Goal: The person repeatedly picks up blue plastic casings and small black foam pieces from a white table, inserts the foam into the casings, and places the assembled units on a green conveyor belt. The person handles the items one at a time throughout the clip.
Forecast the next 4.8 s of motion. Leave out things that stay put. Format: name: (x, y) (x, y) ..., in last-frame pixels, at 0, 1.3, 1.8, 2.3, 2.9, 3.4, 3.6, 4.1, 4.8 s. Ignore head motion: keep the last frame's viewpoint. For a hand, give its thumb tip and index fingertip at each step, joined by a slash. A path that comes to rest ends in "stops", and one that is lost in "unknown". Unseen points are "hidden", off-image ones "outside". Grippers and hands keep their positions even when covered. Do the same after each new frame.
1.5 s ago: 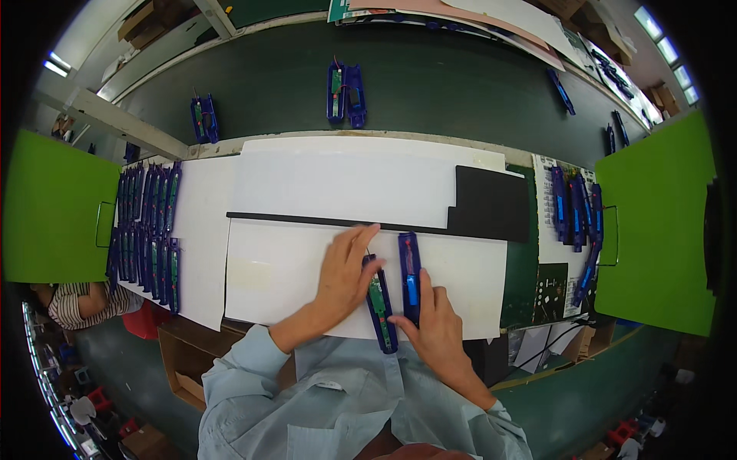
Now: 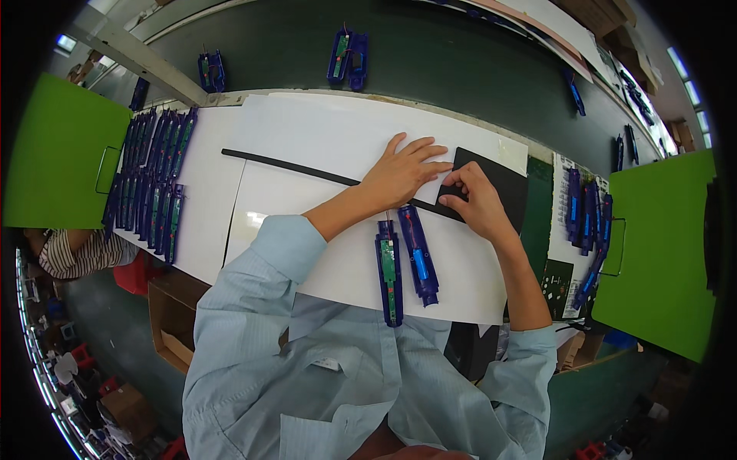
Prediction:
blue casing with green circuit board: (389, 274) (380, 264) (381, 267) (380, 289) (380, 279) (382, 253) stops
blue casing with battery: (418, 255) (417, 251) (423, 263) (421, 266) (410, 270) (397, 282) stops
small black foam piece: (449, 193) (423, 273) (421, 277) hidden hidden hidden hidden hidden hidden
left hand: (432, 177)/(449, 166) (406, 309)/(420, 294) (399, 320)/(416, 306) (402, 246)/(415, 236) (397, 281)/(391, 267) (379, 323)/(377, 301) (376, 305)/(376, 287) (375, 285)/(378, 274) (383, 290)/(376, 266)
right hand: (444, 202)/(449, 186) (422, 263)/(424, 256) (421, 253)/(429, 246) (418, 255)/(424, 253) (409, 265)/(411, 260) (389, 275)/(390, 269) stops

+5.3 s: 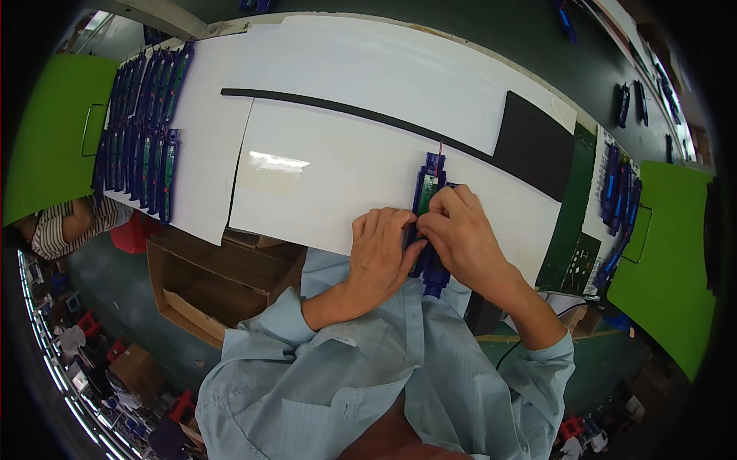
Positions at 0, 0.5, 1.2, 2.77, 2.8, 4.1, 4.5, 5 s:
blue casing with green circuit board: (425, 207) (424, 211) (481, 147) outside stops
blue casing with battery: (440, 244) (442, 251) (593, 167) outside stops
blue casing with green circuit board: (169, 176) (169, 176) (169, 176) (433, 113) (425, 153) (394, 210) stops
blue casing with battery: (564, 21) (564, 21) (564, 21) (474, 157) (455, 174) (423, 185) stops
left hand: (417, 243)/(414, 216) (417, 240)/(410, 207) (428, 217)/(436, 194) (442, 135)/(428, 94) (433, 141)/(419, 104) (531, 156)/(552, 129) stops
right hand: (427, 234)/(426, 230) (430, 240)/(423, 226) (463, 205)/(470, 138) (490, 158)/(507, 140) (462, 183)/(480, 156) (557, 102)/(561, 94) (559, 105)/(561, 99) (564, 93)/(568, 96)

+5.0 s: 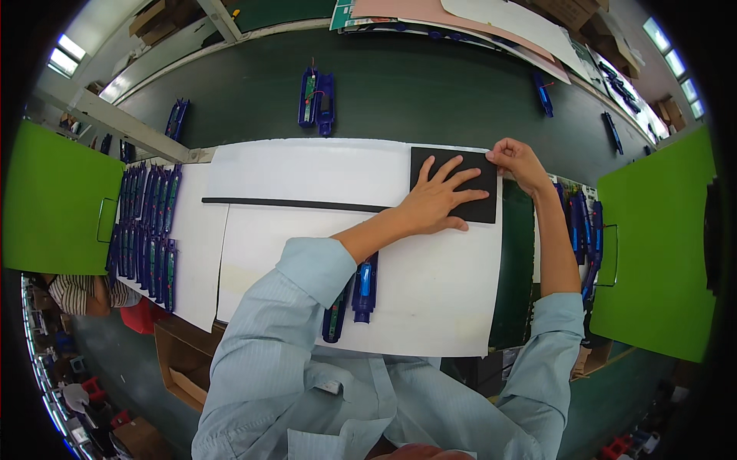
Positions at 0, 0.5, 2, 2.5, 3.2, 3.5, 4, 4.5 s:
blue casing with green circuit board: (337, 304) (337, 304) (346, 283) (346, 281) (338, 306) (338, 306) (341, 282) (341, 285)
blue casing with battery: (365, 279) (365, 279) (379, 266) (379, 276) (375, 291) (375, 294) (372, 298) (360, 304)
small black foam piece: (492, 162) (493, 164) (317, 289) (323, 297) (323, 297) (323, 297) (323, 297) hidden
left hand: (465, 231)/(484, 198) (464, 231)/(483, 197) (359, 330)/(374, 316) (356, 337)/(374, 325) (354, 277)/(355, 271) (353, 281)/(352, 274) (350, 298)/(345, 286) (339, 311)/(338, 304)
right hand: (487, 155)/(493, 155) (495, 155)/(491, 151) (370, 275)/(371, 265) (383, 255)/(391, 253) (366, 281)/(369, 274) (365, 283)/(367, 276) (366, 292)/(367, 287) (347, 304)/(340, 296)

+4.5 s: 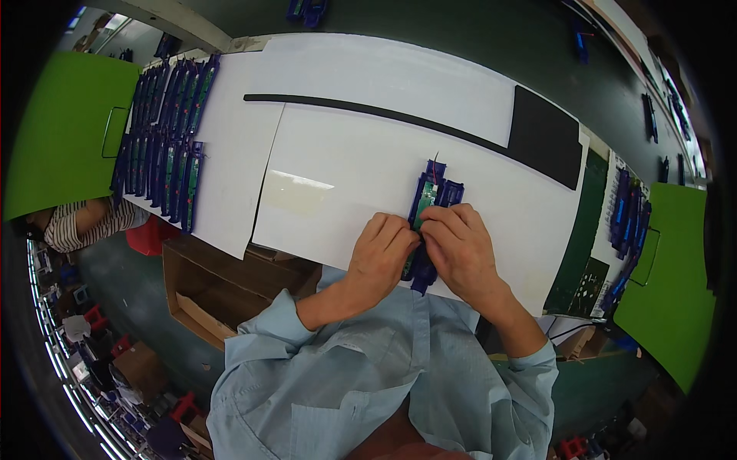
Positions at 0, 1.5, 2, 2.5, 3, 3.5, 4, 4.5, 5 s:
blue casing with green circuit board: (423, 214) (424, 212) (423, 209) (420, 209) (417, 214) outside outside stops
blue casing with battery: (435, 239) (434, 235) (429, 235) (425, 234) (438, 239) (479, 3) (433, 2) stops
blue casing with green circuit board: (192, 186) (192, 186) (192, 186) (192, 186) (192, 186) (192, 186) (192, 186) (239, 167) (390, 221)
blue casing with battery: (580, 44) (580, 44) (580, 44) (580, 44) (580, 44) (580, 44) (498, 17) (446, 220) (427, 249)
left hand: (413, 245)/(417, 236) (414, 286)/(417, 260) (413, 286)/(418, 260) (415, 286)/(418, 258) (408, 288)/(421, 272) (454, 56)/(468, 37) (334, 145)/(329, 133) (255, 187)/(246, 178) (497, 205)/(507, 185)
right hand: (428, 238)/(426, 229) (429, 235)/(429, 234) (430, 232)/(431, 233) (430, 237)/(430, 237) (437, 279)/(446, 222) (485, 9)/outside (522, 69)/(510, 43) (430, 268)/(444, 220) (577, 151)/(580, 136)

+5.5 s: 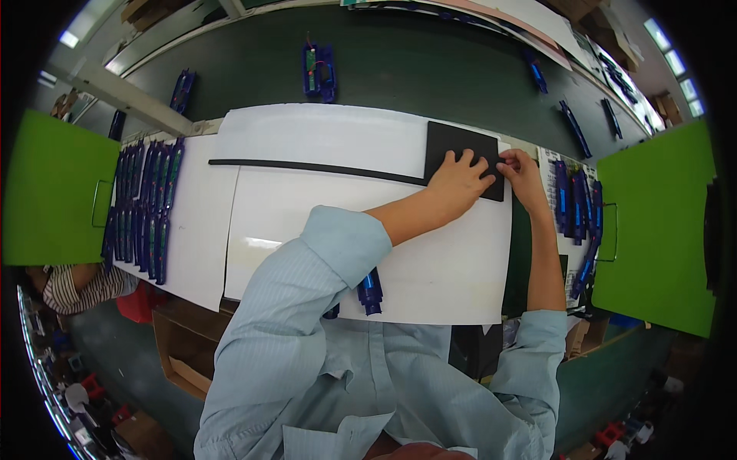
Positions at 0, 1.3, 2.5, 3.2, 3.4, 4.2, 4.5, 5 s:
blue casing with green circuit board: (332, 310) (338, 262) (330, 251) (333, 262) (334, 261) (331, 261) stops
blue casing with battery: (370, 287) (365, 258) (364, 265) (341, 277) (344, 278) (340, 277) stops
small black foam piece: (502, 168) (370, 278) (368, 284) hidden hidden hidden hidden hidden
left hand: (472, 196)/(490, 178) (370, 318)/(380, 302) (355, 272)/(349, 260) (339, 298)/(334, 284) (351, 321)/(338, 297) stops
right hand: (498, 166)/(501, 156) (370, 265)/(373, 258) (364, 264)/(365, 258) (345, 278)/(338, 271) (345, 279)/(345, 274) (343, 278)/(344, 273) (341, 280)/(342, 275) (343, 277)/(338, 267)

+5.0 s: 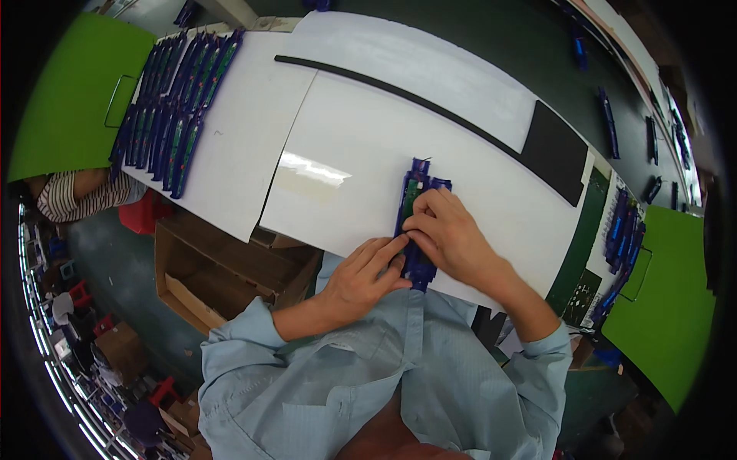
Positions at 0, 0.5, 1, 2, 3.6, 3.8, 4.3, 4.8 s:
blue casing with green circuit board: (410, 209) (496, 152) (490, 25) stops
blue casing with battery: (427, 236) (502, 179) (496, 35) stops
small black foam piece: hidden (479, 198) (490, 30) stops
blue casing with green circuit board: (188, 156) (188, 156) (188, 156) (424, 212) (448, 208) (449, 210) stops
blue casing with battery: (579, 49) (579, 49) (579, 49) (537, 209) (497, 228) (495, 231) (490, 230) (501, 239)
left hand: (405, 286)/(400, 259) (438, 230)/(444, 212) (501, 125)/(513, 94) (474, 182)/(468, 157) (456, 282)/(472, 272) (448, 282)/(464, 271) (447, 285)/(464, 273) (449, 280)/(468, 267)
right hand: (417, 233)/(417, 221) (479, 189)/(473, 174) (545, 27)/(570, 23) (491, 238)/(518, 209) (497, 243)/(496, 235) (479, 239)/(480, 232) (494, 232)/(506, 216) (481, 219)/(484, 216)

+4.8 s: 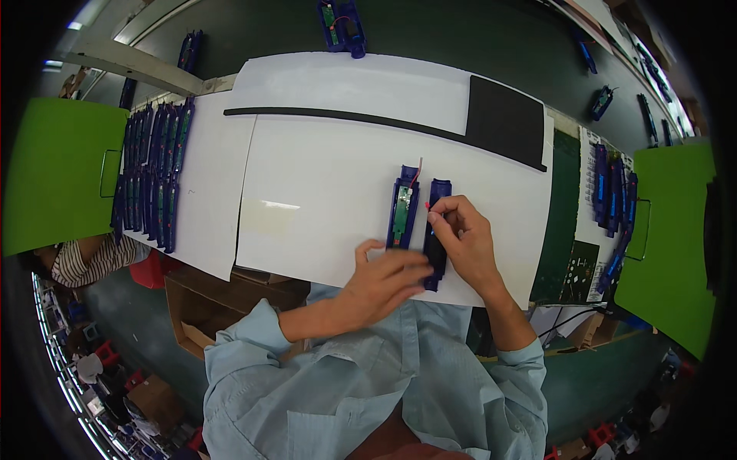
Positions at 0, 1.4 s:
blue casing with battery: (436, 233) (418, 238)
left hand: (413, 285)/(427, 268) (393, 252)/(393, 241)
right hand: (432, 217)/(434, 214) (410, 234)/(410, 226)

